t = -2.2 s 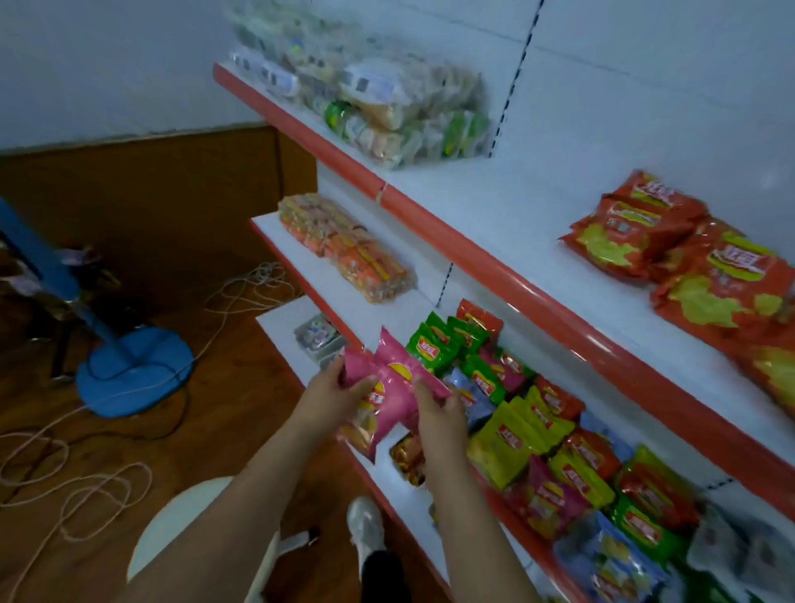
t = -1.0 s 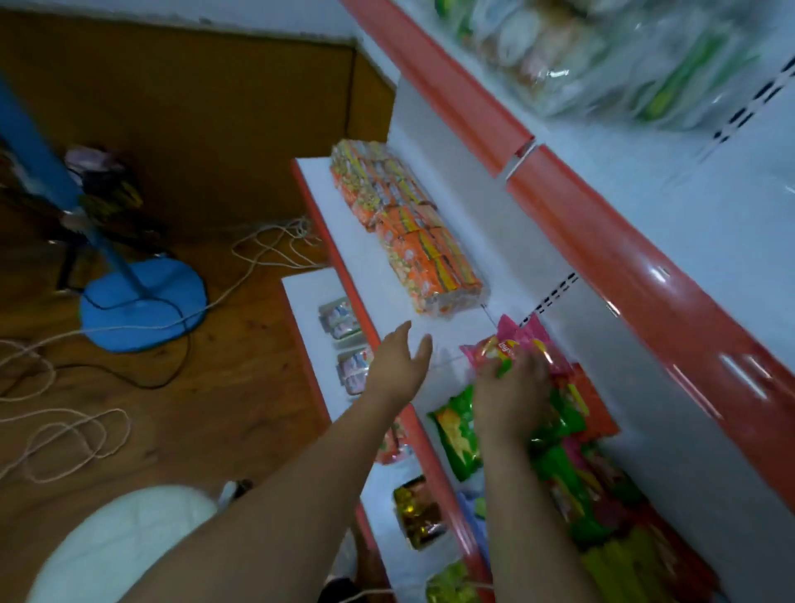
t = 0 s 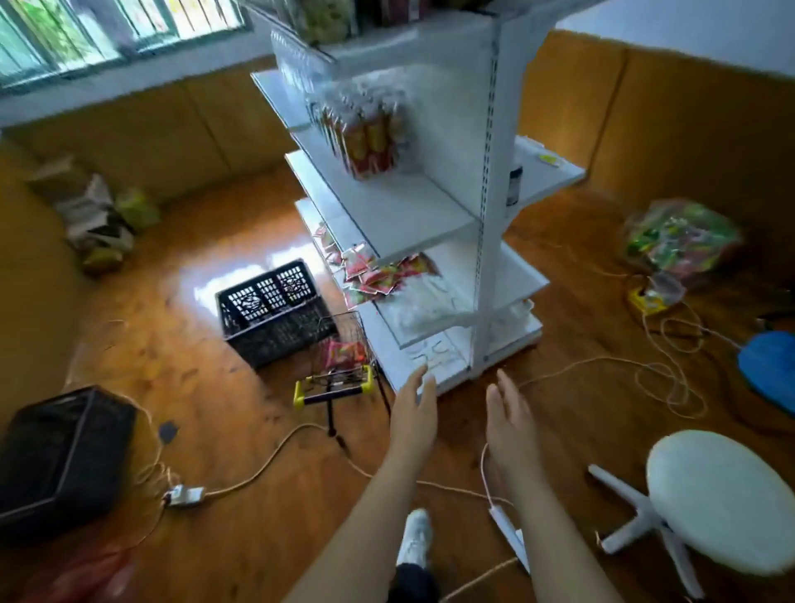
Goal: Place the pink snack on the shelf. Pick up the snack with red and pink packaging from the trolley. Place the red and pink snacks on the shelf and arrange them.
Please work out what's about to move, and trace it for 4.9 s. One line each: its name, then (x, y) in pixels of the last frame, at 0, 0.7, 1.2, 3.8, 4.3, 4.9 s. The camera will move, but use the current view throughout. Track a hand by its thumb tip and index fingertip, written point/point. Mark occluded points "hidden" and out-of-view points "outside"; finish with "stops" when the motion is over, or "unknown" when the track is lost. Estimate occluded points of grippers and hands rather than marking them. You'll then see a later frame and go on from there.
red chip bag: (355, 354) (355, 354) (355, 354) hidden hidden outside
pink Lay's chip bag: (335, 353) (335, 353) (335, 353) hidden hidden outside
left hand: (431, 372)/(429, 362) (259, 298)/(269, 297) (287, 301)/(287, 301) unknown
right hand: (491, 386)/(494, 369) (312, 320)/(326, 317) (305, 304)/(319, 299) unknown

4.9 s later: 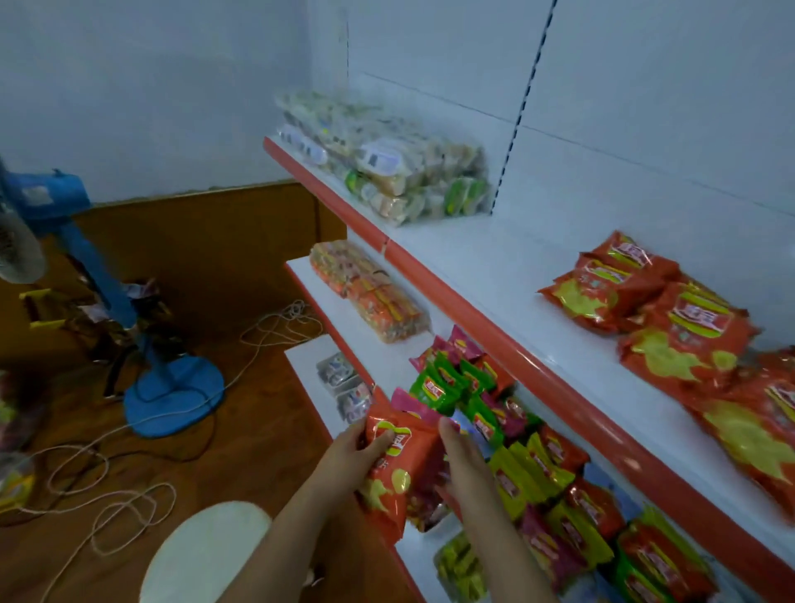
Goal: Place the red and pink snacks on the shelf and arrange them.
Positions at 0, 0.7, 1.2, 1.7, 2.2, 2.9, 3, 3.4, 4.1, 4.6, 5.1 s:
red chip bag: (395, 463) (401, 348) (413, 373) (412, 375) (407, 380) stops
pink Lay's chip bag: (420, 410) (421, 340) (438, 365) (438, 365) (438, 364) (431, 357) stops
yellow chip bag: (509, 482) (509, 482) (509, 482) (509, 482) (509, 482) (509, 482) (509, 482) (509, 482) (511, 484) (514, 500) (517, 497)
left hand: (395, 426)/(386, 420) (397, 335)/(390, 328) (416, 364)/(407, 353) (416, 362)/(403, 350) (426, 334)/(431, 345) (443, 399)/(437, 383) (450, 416)/(441, 400) (470, 444)/(457, 428) (516, 512)/(506, 474) (498, 488)/(487, 472) (517, 527)/(490, 471)
right hand: (442, 411)/(437, 425) (422, 337)/(421, 343) (440, 345)/(448, 348) (457, 344)/(460, 352) (459, 348)/(473, 356) (460, 381)/(465, 380) (454, 386)/(460, 380) (497, 394)/(500, 403) (508, 376)/(499, 378) (533, 451)/(536, 447) (528, 473)/(528, 470)

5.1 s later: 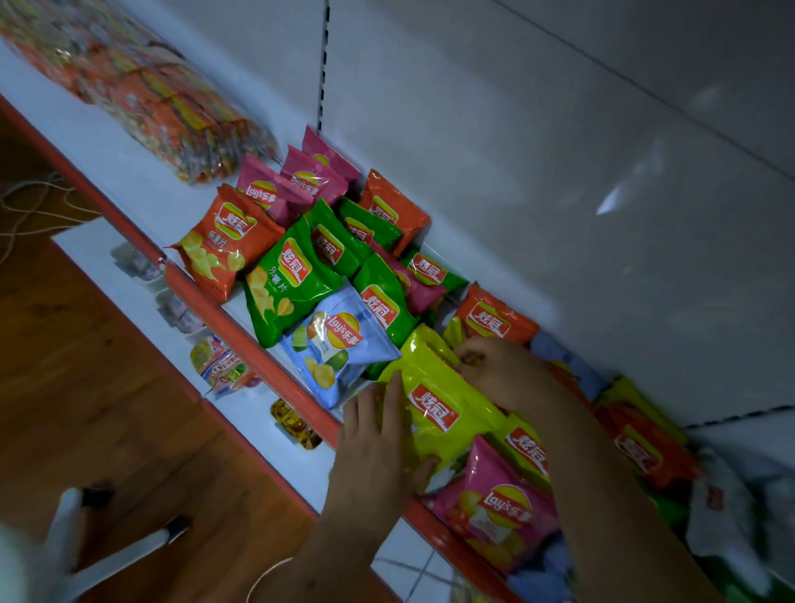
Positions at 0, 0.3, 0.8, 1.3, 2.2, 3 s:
blue Lay's chip bag: (547, 578) (547, 578) (547, 578) (547, 578) (588, 504) (541, 541)
pink tomato Lay's chip bag: (497, 507) (497, 507) (497, 507) (518, 474) (541, 516) (543, 515)
left hand: (442, 458)/(393, 376) (447, 453)/(392, 379) (473, 475)/(419, 416) (550, 535)/(507, 476) (663, 574)/(648, 540) (563, 579)/(557, 540)
right hand: (455, 365)/(453, 360) (473, 348)/(491, 330) (554, 350)/(555, 356) (568, 422)/(576, 400) (667, 593)/(681, 560) (612, 580)/(621, 543)

